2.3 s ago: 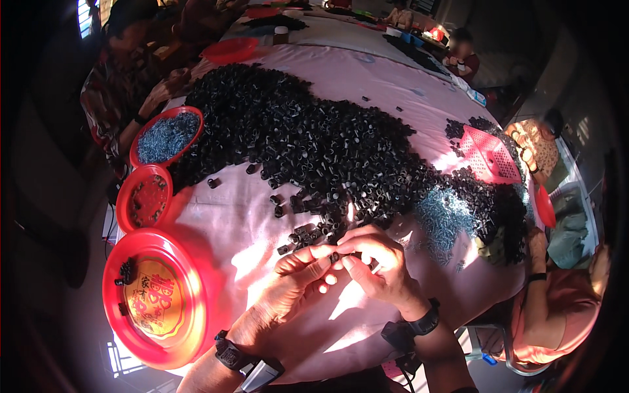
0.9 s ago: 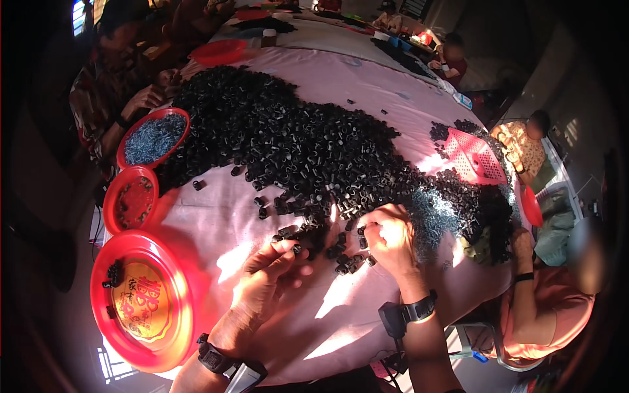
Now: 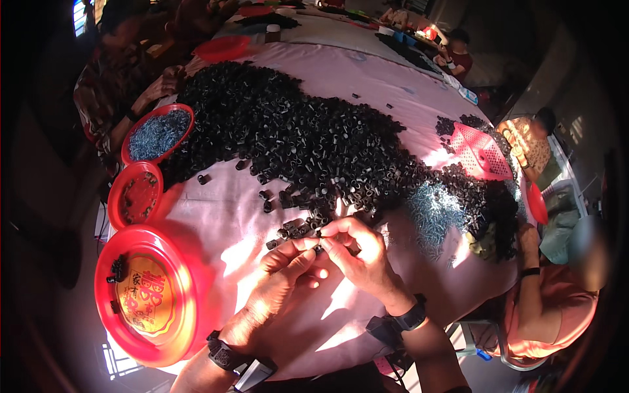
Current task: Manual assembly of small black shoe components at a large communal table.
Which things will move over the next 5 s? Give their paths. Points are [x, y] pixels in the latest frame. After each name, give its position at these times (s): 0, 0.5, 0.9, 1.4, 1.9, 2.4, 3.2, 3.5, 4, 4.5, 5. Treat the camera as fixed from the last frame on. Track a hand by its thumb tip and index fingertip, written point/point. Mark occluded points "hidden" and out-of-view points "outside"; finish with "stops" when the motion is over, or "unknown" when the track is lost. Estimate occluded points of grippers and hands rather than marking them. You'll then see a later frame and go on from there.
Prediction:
left hand: [310, 252]/[319, 243] [312, 252]/[320, 244] [315, 254]/[320, 250] [314, 258]/[318, 252] [318, 261]/[318, 251] [317, 259]/[320, 253] [317, 262]/[319, 253] [314, 262]/[314, 254] [312, 248]/[323, 255] [311, 248]/[325, 251] [315, 252]/[334, 261]
right hand: [326, 242]/[327, 234] [330, 246]/[323, 235] [330, 250]/[325, 241] [329, 254]/[325, 245] [330, 254]/[326, 247] [330, 251]/[326, 243] [330, 255]/[324, 247] [324, 254]/[320, 247] [320, 262]/[316, 236] [315, 263]/[312, 235] [325, 264]/[321, 240]

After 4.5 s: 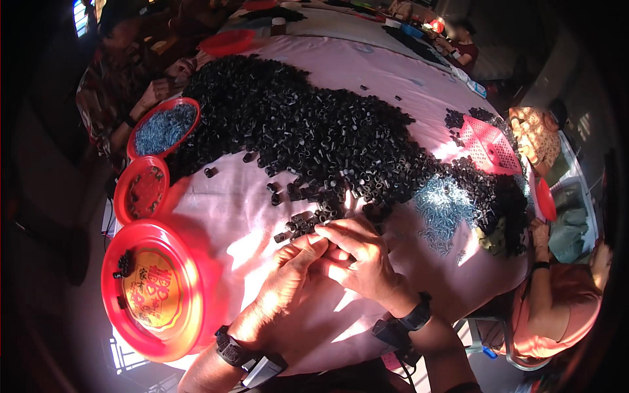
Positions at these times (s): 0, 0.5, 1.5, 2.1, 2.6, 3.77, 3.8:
left hand: [321, 241]/[336, 244] [325, 245]/[345, 254] [324, 246]/[342, 255] [326, 249]/[337, 252] [327, 250]/[329, 244] [331, 260]/[331, 247] [331, 259]/[331, 247]
right hand: [325, 257]/[323, 228] [335, 258]/[332, 233] [335, 256]/[328, 235] [341, 244]/[330, 233] [343, 243]/[334, 233] [343, 252]/[341, 244] [343, 252]/[341, 245]

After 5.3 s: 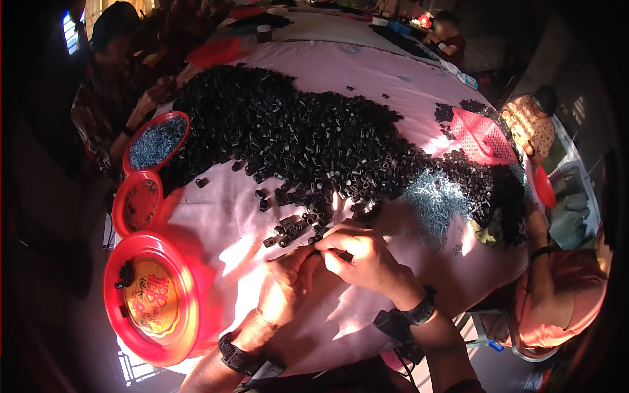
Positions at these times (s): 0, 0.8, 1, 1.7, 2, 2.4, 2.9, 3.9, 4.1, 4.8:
small black plastic shoe component: [317, 252] [317, 246] [316, 245] [319, 251] [318, 255] [313, 257] [307, 259] [137, 286] stops
left hand: [316, 261]/[318, 251] [315, 249]/[324, 258] [314, 247]/[325, 255] [312, 249]/[331, 255] [311, 251]/[332, 260] [301, 240]/[326, 243] [303, 254]/[327, 257] [237, 306]/[246, 308] [266, 286]/[266, 277] [321, 250]/[320, 237]
right hand: [326, 252]/[322, 245] [319, 259]/[313, 235] [319, 260]/[312, 235] [321, 264]/[315, 238] [320, 263]/[313, 242] [317, 254]/[320, 231] [320, 267]/[314, 236] [353, 218]/[348, 212] [354, 222]/[350, 217] [333, 242]/[327, 237]

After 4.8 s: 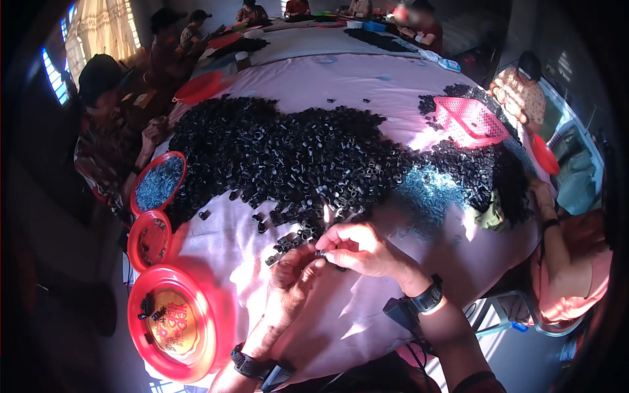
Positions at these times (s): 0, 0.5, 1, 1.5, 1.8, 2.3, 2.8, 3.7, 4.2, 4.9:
small black plastic shoe component: [320, 253] [315, 254] [306, 258] hidden hidden hidden hidden hidden hidden hidden
small black plastic shoe component: hidden hidden hidden hidden hidden hidden [303, 266] [295, 264] [284, 247] [274, 243]
left hand: [318, 262]/[316, 251] [305, 256]/[312, 281] [304, 260]/[315, 272] [278, 251]/[275, 242] [299, 261]/[301, 244] [294, 252]/[294, 241] [298, 262]/[300, 246] [304, 273]/[300, 263] [283, 257]/[279, 249] [268, 253]/[265, 249]
right hand: [328, 254]/[322, 249] [330, 257]/[324, 250] [316, 262]/[318, 252] [324, 248]/[329, 246] [332, 235]/[337, 231] [326, 241]/[332, 239] [322, 246]/[321, 240] [304, 260]/[290, 251] [357, 339]/[368, 343] [264, 287]/[260, 291]

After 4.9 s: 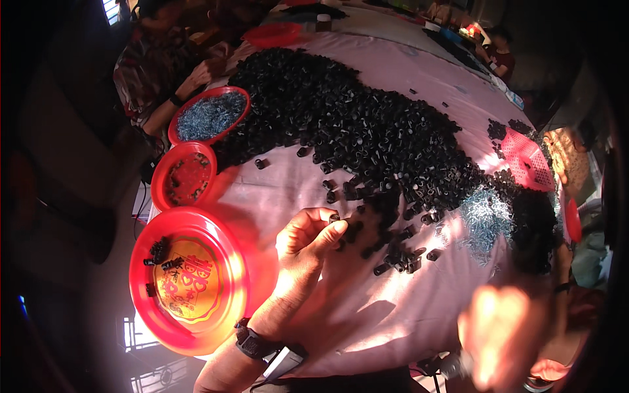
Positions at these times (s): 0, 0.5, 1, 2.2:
small black plastic shoe component: [334, 219] [348, 247] [350, 241] [351, 240]
left hand: [325, 229]/[321, 223] [352, 256]/[350, 247] [353, 247]/[351, 239] [349, 247]/[350, 236]
right hand: [382, 274]/[368, 278] [368, 235]/[372, 228] [360, 237]/[358, 229] [366, 239]/[357, 228]

